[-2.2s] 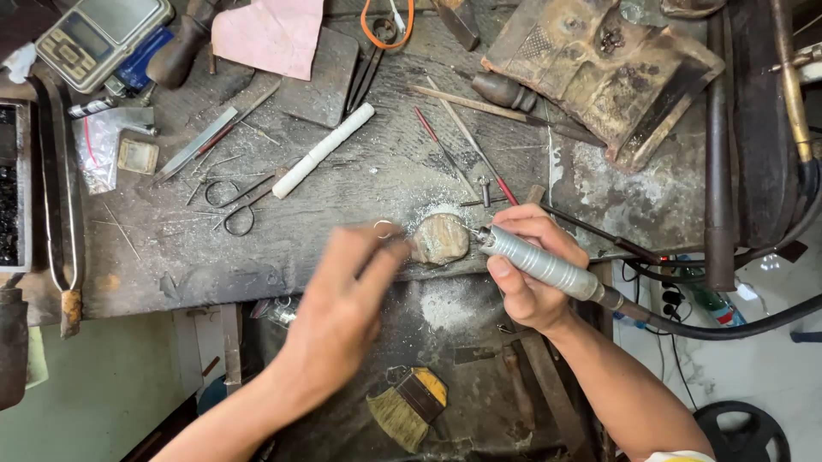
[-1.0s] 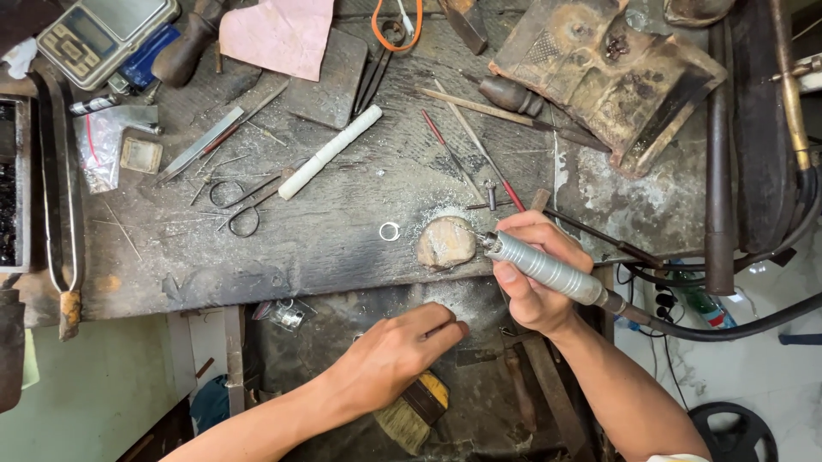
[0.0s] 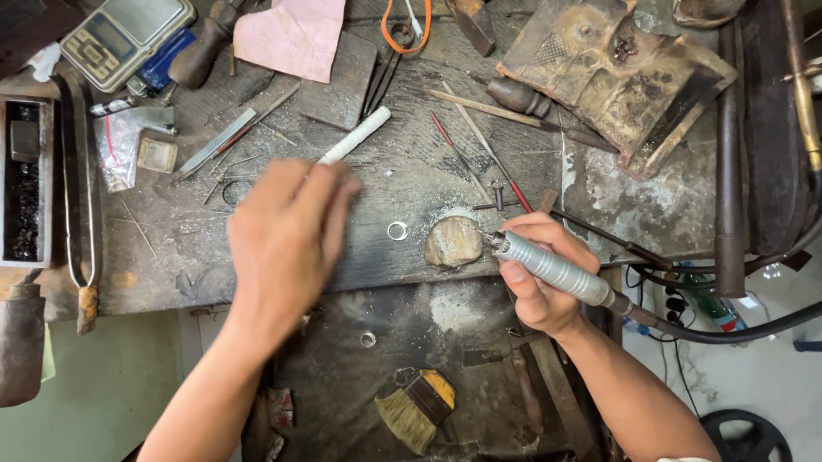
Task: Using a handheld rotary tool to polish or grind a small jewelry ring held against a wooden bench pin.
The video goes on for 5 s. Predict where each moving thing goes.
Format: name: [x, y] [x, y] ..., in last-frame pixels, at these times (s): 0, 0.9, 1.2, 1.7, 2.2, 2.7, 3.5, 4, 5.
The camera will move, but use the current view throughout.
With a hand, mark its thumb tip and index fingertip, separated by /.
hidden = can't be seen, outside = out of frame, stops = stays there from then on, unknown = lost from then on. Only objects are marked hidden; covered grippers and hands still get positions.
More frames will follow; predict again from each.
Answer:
silver rotary tool handpiece: [555, 269] [550, 272] [547, 271] [549, 271] [576, 245] [569, 243] [575, 225] [585, 224] [575, 222]
small silver ring: [397, 231] [397, 231] [397, 231] [397, 231] [443, 211] [453, 209] [450, 209] [450, 210] [444, 213]
white wax stick: [344, 145] [442, 231] [398, 192] [280, 135] [278, 142] stops
left hand: [351, 180]/[338, 183] [426, 244]/[431, 238] [387, 211]/[387, 201] [299, 160]/[280, 139] [436, 219]/[451, 189] [453, 223]/[453, 193] [452, 224]/[454, 198] [453, 220]/[457, 198] [453, 225]/[450, 204]
right hand: [508, 263]/[507, 240] [499, 266]/[500, 235] [500, 264]/[499, 233] [501, 266]/[501, 233] [534, 232]/[555, 210] [523, 233]/[543, 216] [535, 224]/[576, 196] [559, 221]/[589, 200] [553, 221]/[565, 195]

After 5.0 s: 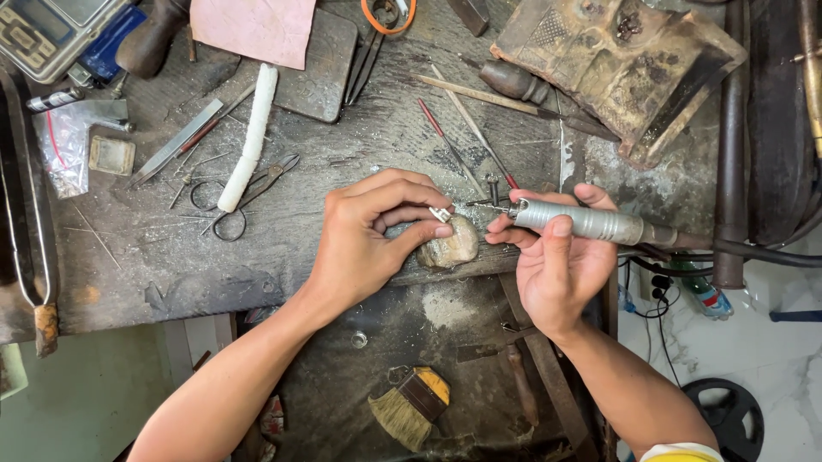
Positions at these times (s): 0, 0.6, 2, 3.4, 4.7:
silver rotary tool handpiece: [581, 222] [572, 232] [572, 243] [569, 242] [566, 237]
small silver ring: [441, 214] [453, 219] stops
left hand: [452, 229]/[448, 207] [452, 232]/[450, 219] [449, 220]/[433, 226] stops
right hand: [557, 221]/[570, 193] [540, 231]/[554, 212] [528, 236]/[553, 218] [526, 235]/[553, 218] [505, 229]/[525, 211]

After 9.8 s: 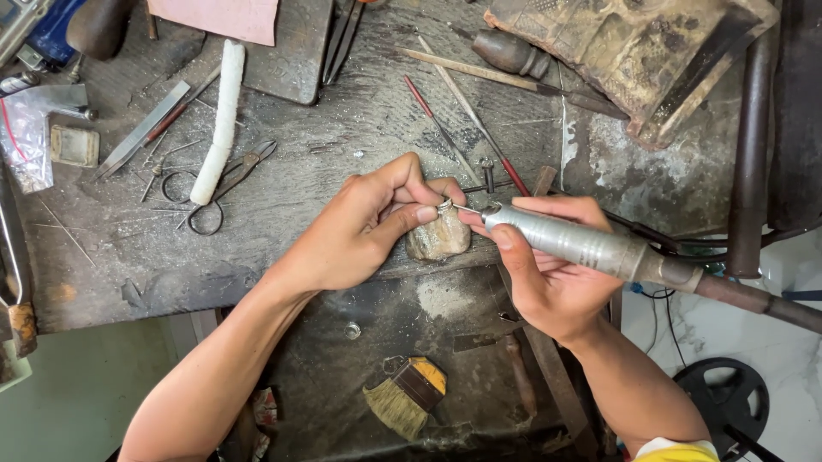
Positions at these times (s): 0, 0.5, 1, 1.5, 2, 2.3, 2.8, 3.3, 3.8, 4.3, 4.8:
silver rotary tool handpiece: [565, 241] [598, 235] [598, 236] [575, 259] [573, 256] [586, 240] [598, 224] [577, 241] [574, 236] [570, 238] [566, 240]
small silver ring: [444, 204] [436, 195] [411, 182] [411, 182] [411, 182] [411, 182] [452, 203] stops
white wax stick: [224, 123] [224, 123] [221, 121] [340, 174] [414, 214] [268, 133] [295, 151] stops
left hand: [431, 207]/[421, 214] [424, 200]/[421, 187] [255, 126]/[210, 111] [339, 178]/[338, 169] [409, 223]/[413, 201] [344, 163]/[349, 147] [445, 210]/[456, 190] [442, 216]/[447, 214] [443, 211]/[427, 218] stops
right hand: [494, 233]/[517, 206] [534, 218]/[560, 195] [535, 222]/[556, 197] [517, 261]/[529, 222] [517, 255]/[530, 218] [533, 238]/[549, 204] [552, 221]/[571, 198] [526, 234]/[553, 213] [519, 230]/[547, 211] [508, 230]/[530, 202] [500, 233]/[521, 208]

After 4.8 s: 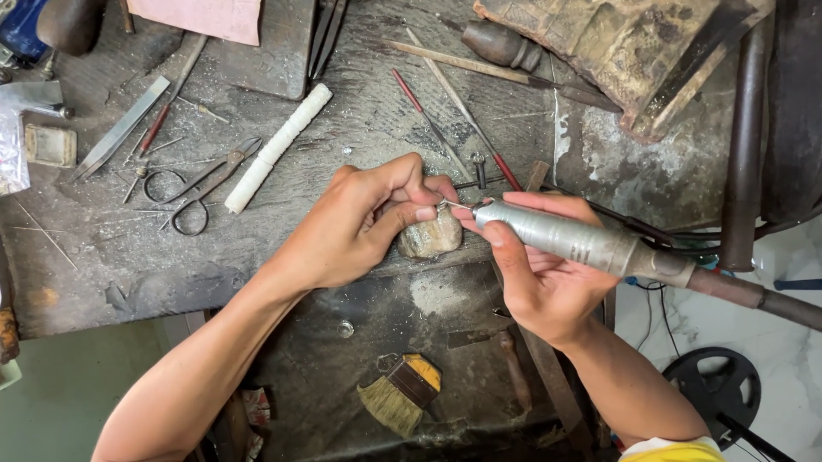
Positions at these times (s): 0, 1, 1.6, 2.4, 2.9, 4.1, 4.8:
right hand: [491, 229]/[513, 204] [494, 231]/[521, 205] [485, 229]/[507, 203] [488, 224]/[505, 198] [496, 224]/[515, 199] [483, 227]/[496, 199] [481, 232]/[502, 205]

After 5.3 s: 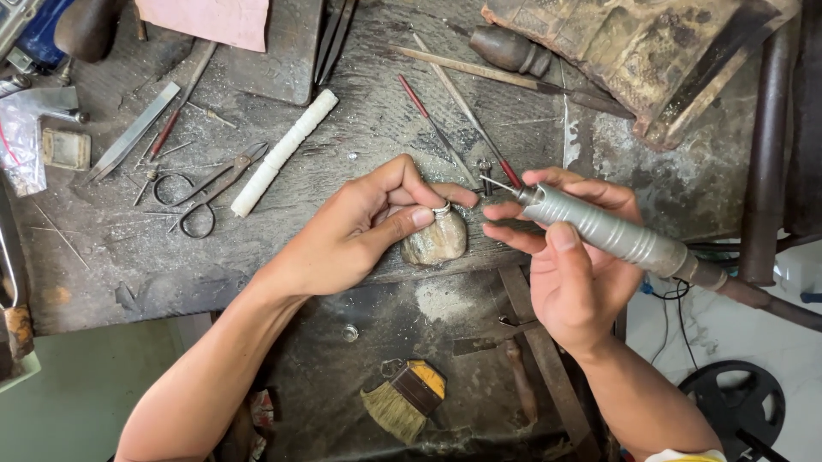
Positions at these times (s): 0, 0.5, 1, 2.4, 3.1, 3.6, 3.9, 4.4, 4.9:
silver rotary tool handpiece: [606, 232] [605, 232] [603, 230] [575, 246] [572, 246] [568, 242] [567, 241] [560, 242] [561, 234]
left hand: [433, 213]/[432, 218] [434, 216]/[437, 215] [440, 221]/[432, 192] [434, 214]/[434, 209] [428, 216]/[438, 206] [433, 218]/[436, 212] [436, 216]/[428, 218] [429, 216]/[412, 223] [431, 214]/[411, 223]
right hand: [553, 228]/[570, 193] [551, 229]/[585, 188] [556, 227]/[588, 190] [517, 237]/[543, 212] [514, 237]/[542, 214] [512, 234]/[541, 212] [507, 234]/[537, 210] [494, 240]/[510, 203] [492, 234]/[505, 203]

